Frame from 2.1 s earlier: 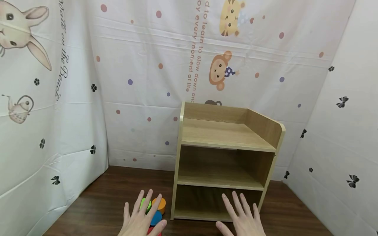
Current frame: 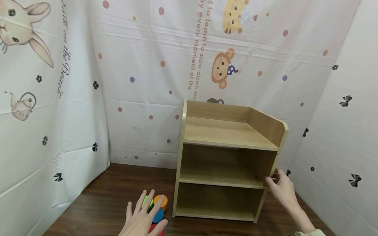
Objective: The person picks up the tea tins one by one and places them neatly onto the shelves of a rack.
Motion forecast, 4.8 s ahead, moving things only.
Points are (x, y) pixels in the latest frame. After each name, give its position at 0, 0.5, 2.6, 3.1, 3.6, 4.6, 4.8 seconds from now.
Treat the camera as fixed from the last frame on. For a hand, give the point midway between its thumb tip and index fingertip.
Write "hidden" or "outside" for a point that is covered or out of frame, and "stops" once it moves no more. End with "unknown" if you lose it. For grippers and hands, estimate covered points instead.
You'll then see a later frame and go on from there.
round red tea tin: hidden hidden hidden hidden (140, 224) (153, 214) (154, 214)

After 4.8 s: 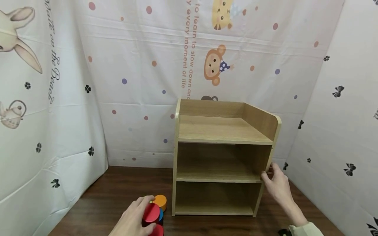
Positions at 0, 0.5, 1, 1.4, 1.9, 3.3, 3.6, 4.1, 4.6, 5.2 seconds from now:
round red tea tin: (151, 214) (161, 197) (173, 175) (185, 163) (199, 148) (211, 125) (210, 126) (211, 127) (211, 127) (208, 128)
left hand: (157, 215) (166, 198) (179, 175) (191, 163) (205, 147) (214, 120) (213, 121) stops

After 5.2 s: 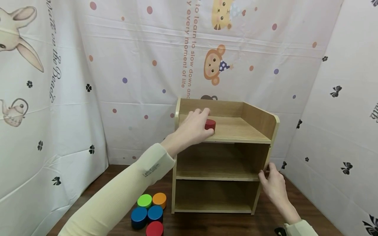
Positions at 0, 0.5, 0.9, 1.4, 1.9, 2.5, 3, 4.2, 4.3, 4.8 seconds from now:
left hand: (213, 122) (214, 132) (209, 144) (200, 159) (181, 169) (160, 183) (151, 202) (144, 215) stops

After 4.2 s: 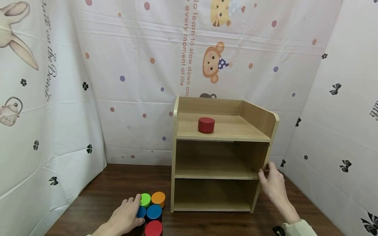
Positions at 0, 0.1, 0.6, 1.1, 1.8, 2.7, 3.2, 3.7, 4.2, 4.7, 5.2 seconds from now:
round blue tea tin: (139, 214) (139, 214) (140, 215) (140, 214) (143, 203) (156, 197) (168, 194) (180, 188) (192, 176) (201, 162) (217, 146)
left hand: (143, 214) (143, 215) (143, 216) (143, 217) (146, 206) (160, 201) (171, 197) (185, 189) (196, 178) (207, 162) (223, 146)

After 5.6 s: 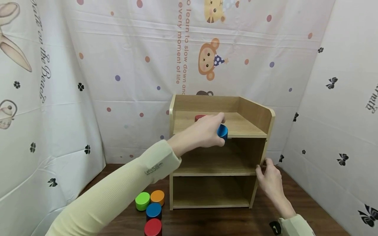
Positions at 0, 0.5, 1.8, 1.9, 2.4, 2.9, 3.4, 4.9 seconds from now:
round blue tea tin: (221, 132) (227, 123) (227, 121) (226, 121) stops
left hand: (227, 132) (231, 121) (233, 118) (233, 118) (232, 119) (232, 120) (232, 117) (199, 140)

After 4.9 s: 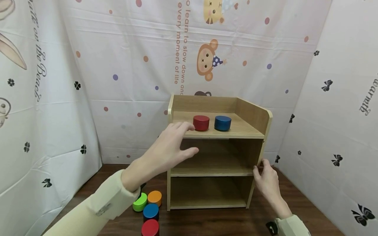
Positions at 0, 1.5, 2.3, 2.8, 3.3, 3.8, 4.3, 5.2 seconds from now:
round red tea tin: (151, 229) (151, 229) hidden hidden (153, 228) (158, 216) (168, 202) (184, 173)
left hand: (198, 140) (157, 209) unknown

